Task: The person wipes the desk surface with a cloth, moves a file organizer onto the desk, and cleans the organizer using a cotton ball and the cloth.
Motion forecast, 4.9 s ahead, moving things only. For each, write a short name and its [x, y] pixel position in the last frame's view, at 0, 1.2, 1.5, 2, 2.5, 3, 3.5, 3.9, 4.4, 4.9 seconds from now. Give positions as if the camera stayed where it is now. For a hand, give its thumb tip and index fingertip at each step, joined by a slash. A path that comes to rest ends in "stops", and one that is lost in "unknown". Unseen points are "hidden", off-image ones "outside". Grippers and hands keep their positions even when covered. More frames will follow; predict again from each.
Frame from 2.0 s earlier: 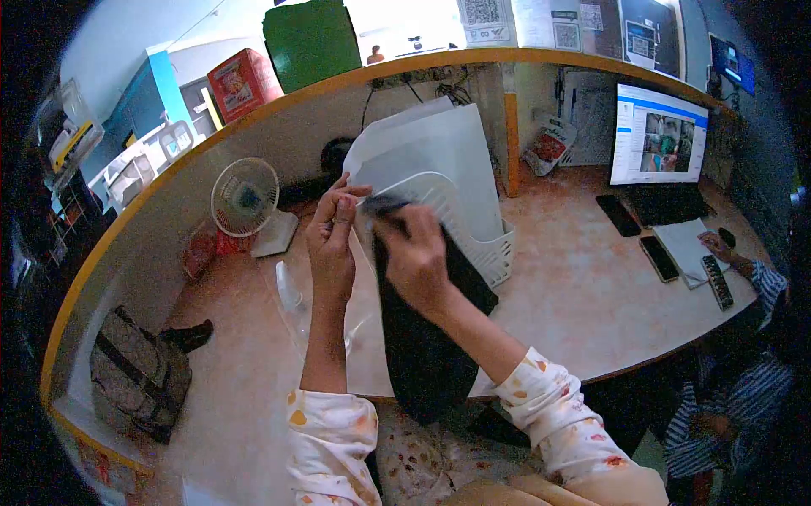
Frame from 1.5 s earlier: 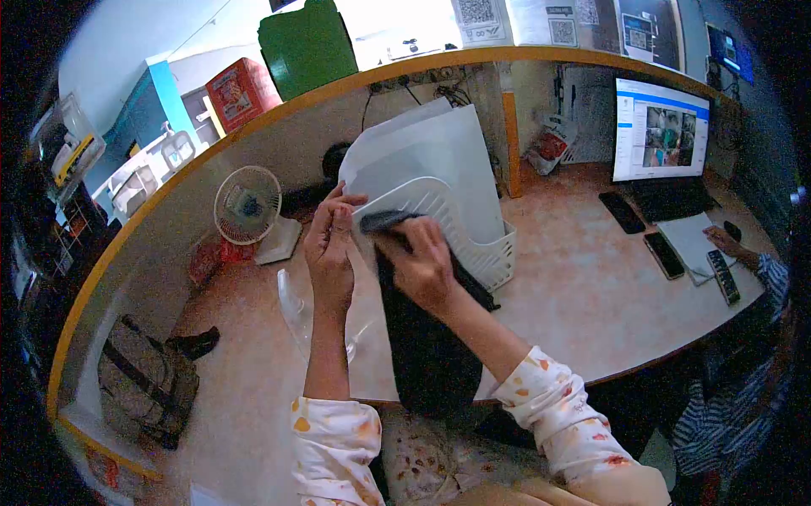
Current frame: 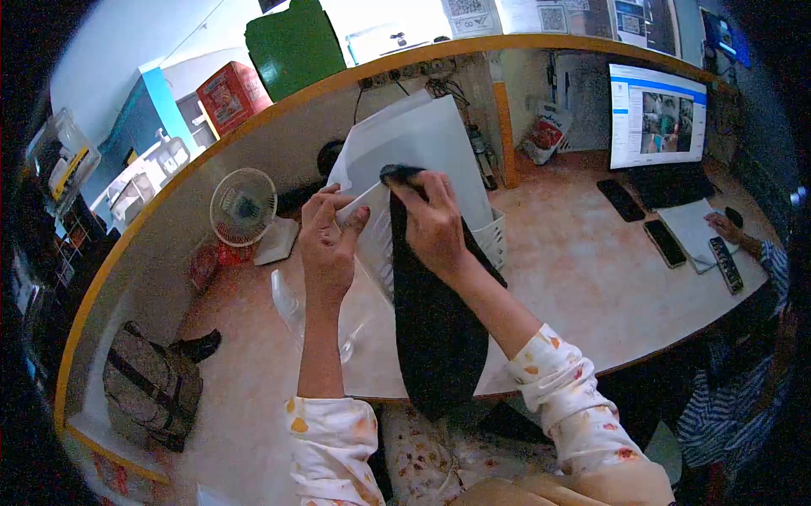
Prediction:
black cloth: [437, 316] [444, 330] [442, 336] [482, 301] [576, 298] [565, 309] stops
clear spray bottle with white trigger: [298, 324] [298, 324] [298, 324] [298, 324] [298, 324] [298, 324] [320, 325] [331, 339] [388, 500] outside
white cotton ball: hidden hidden hidden hidden [552, 294] [547, 298] [556, 269] [558, 272] [418, 440] [360, 484]
left hand: [366, 210]/[355, 204] [342, 201]/[347, 204] [343, 203]/[348, 208] [351, 207]/[337, 181] [294, 320]/[251, 316] [314, 326]/[271, 319] [309, 302]/[289, 289] [327, 320]/[307, 291] [396, 487]/[379, 467] outside/[369, 505]
right hand: [415, 198]/[399, 178] [394, 243]/[386, 233] [381, 282]/[374, 277] [515, 190]/[510, 171] [604, 193]/[609, 174] [554, 302]/[544, 288] [557, 282]/[552, 270] [567, 271]/[560, 261] [419, 437]/[412, 426] [363, 482]/[352, 476]

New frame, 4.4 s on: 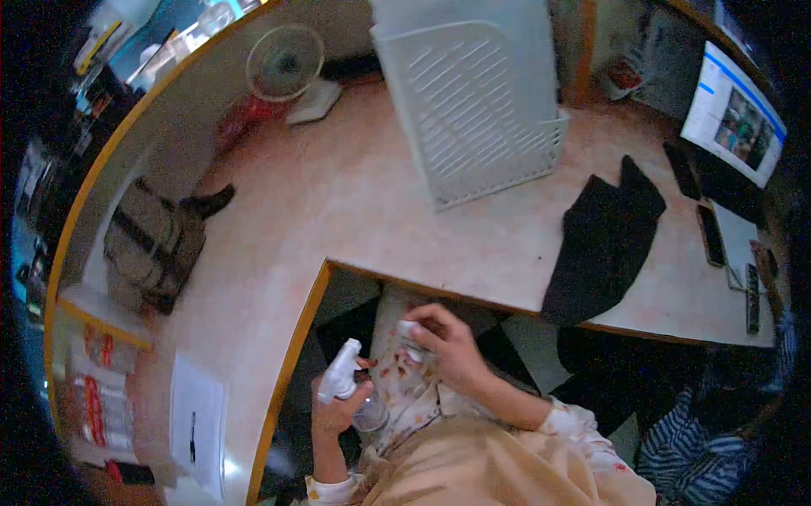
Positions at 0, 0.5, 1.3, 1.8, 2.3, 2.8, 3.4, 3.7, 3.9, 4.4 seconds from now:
clear spray bottle with white trigger: [356, 395] [339, 421] [343, 422] [344, 422] [345, 423] [346, 425] [326, 434] [218, 373] [198, 305] [210, 308]
white cotton ball: [409, 333] [336, 370] [337, 375] [337, 377] [338, 379] [338, 379] [340, 379] [347, 374] [365, 368] [489, 196]
left hand: [369, 382]/[358, 353] [346, 406]/[338, 397] [348, 405]/[339, 397] [349, 407]/[336, 395] [350, 409]/[339, 397] [350, 410]/[340, 400] [332, 423]/[317, 405] [200, 357]/[177, 334] [187, 282]/[164, 267] [193, 274]/[162, 263]
right hand: [412, 329]/[408, 315] [339, 368]/[330, 359] [339, 373]/[329, 367] [340, 374]/[329, 368] [340, 375]/[330, 368] [340, 377]/[330, 369] [340, 372]/[330, 366] [348, 369]/[338, 361] [366, 361]/[356, 350] [506, 202]/[499, 173]

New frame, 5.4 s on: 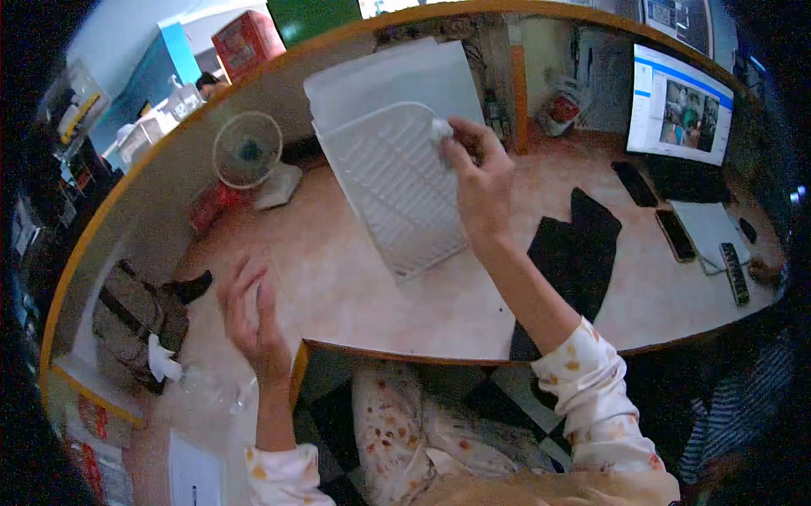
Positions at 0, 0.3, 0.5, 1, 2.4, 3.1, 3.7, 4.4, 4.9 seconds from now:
white cotton ball: [441, 133] [408, 99] [402, 101] [387, 107] hidden [411, 108] hidden hidden hidden
left hand: [261, 286]/[254, 268] [339, 134]/[345, 116] [344, 132]/[356, 116] [327, 128]/[350, 121] [330, 128]/[354, 125] [335, 130]/[356, 122] [328, 124]/[353, 119] [344, 136]/[355, 122] [347, 129]/[356, 118]
right hand: [447, 141]/[451, 125] [426, 114]/[428, 97] [402, 130]/[403, 117] [381, 135]/[379, 121] [383, 151]/[376, 136] [407, 130]/[407, 117] [375, 134]/[375, 125] [409, 128]/[409, 117] [396, 144]/[395, 134]

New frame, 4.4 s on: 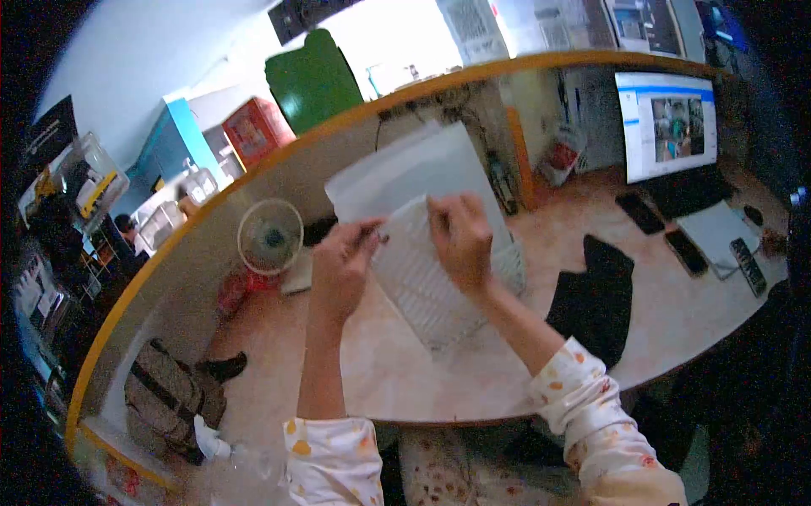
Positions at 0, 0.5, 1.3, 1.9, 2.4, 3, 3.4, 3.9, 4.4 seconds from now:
white cotton ball: hidden hidden [391, 259] hidden hidden [417, 265] [455, 231] hidden hidden
right hand: [428, 221]/[427, 213] [419, 238]/[417, 229] [401, 276]/[399, 268] [400, 298]/[395, 289] [437, 236]/[438, 227] [431, 261]/[428, 256] [458, 231]/[460, 224] [459, 237]/[461, 231] [462, 225]/[465, 221]

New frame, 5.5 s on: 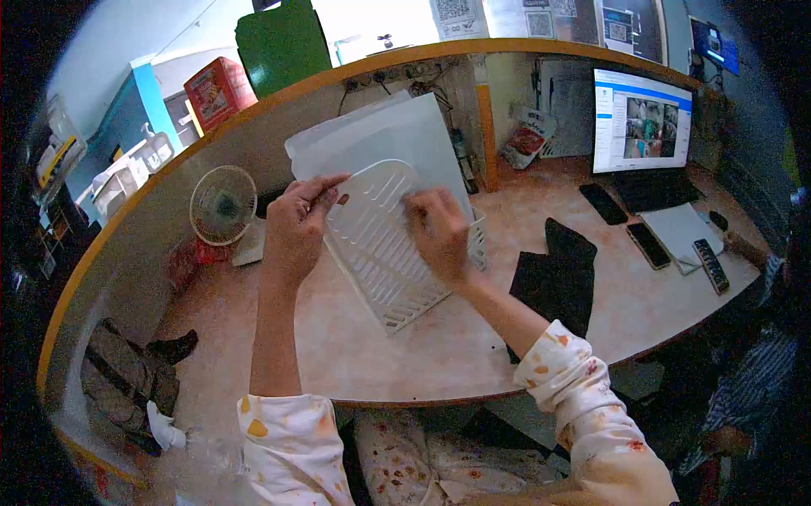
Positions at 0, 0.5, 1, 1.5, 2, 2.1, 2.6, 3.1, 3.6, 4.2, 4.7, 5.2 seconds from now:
white cotton ball: hidden [351, 275] [391, 229] [350, 280] [369, 313] [368, 308] [362, 286] [357, 263] hidden hidden hidden hidden
right hand: [408, 212]/[409, 208] [372, 266]/[364, 262] [388, 254]/[385, 244] [367, 294]/[353, 284] [376, 317]/[368, 309] [376, 309]/[366, 301] [375, 298]/[362, 284] [371, 287]/[358, 275] [402, 268]/[396, 264] [428, 216]/[432, 209] [424, 210]/[424, 204] [424, 206]/[424, 201]

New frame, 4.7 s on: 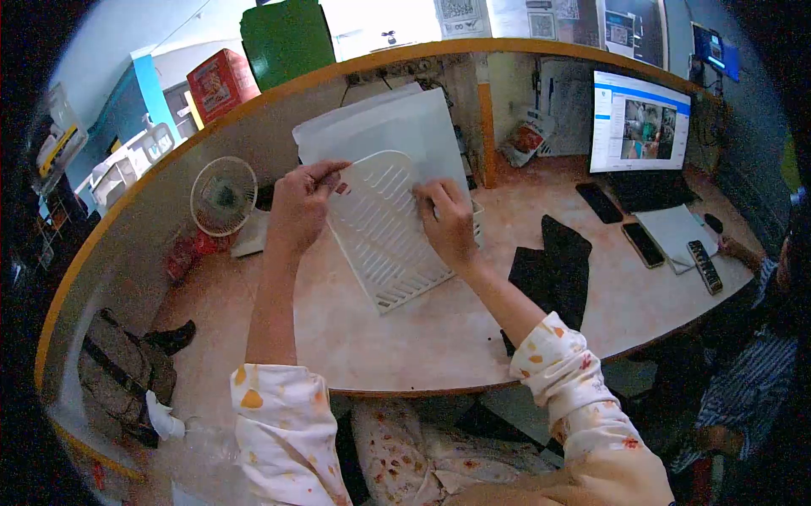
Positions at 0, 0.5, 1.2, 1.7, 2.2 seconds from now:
white cotton ball: hidden hidden [386, 254] [369, 242] [374, 238]
right hand: [425, 203]/[426, 197] [425, 199]/[426, 194] [396, 258]/[394, 254] [376, 252]/[373, 242] [386, 252]/[382, 244]

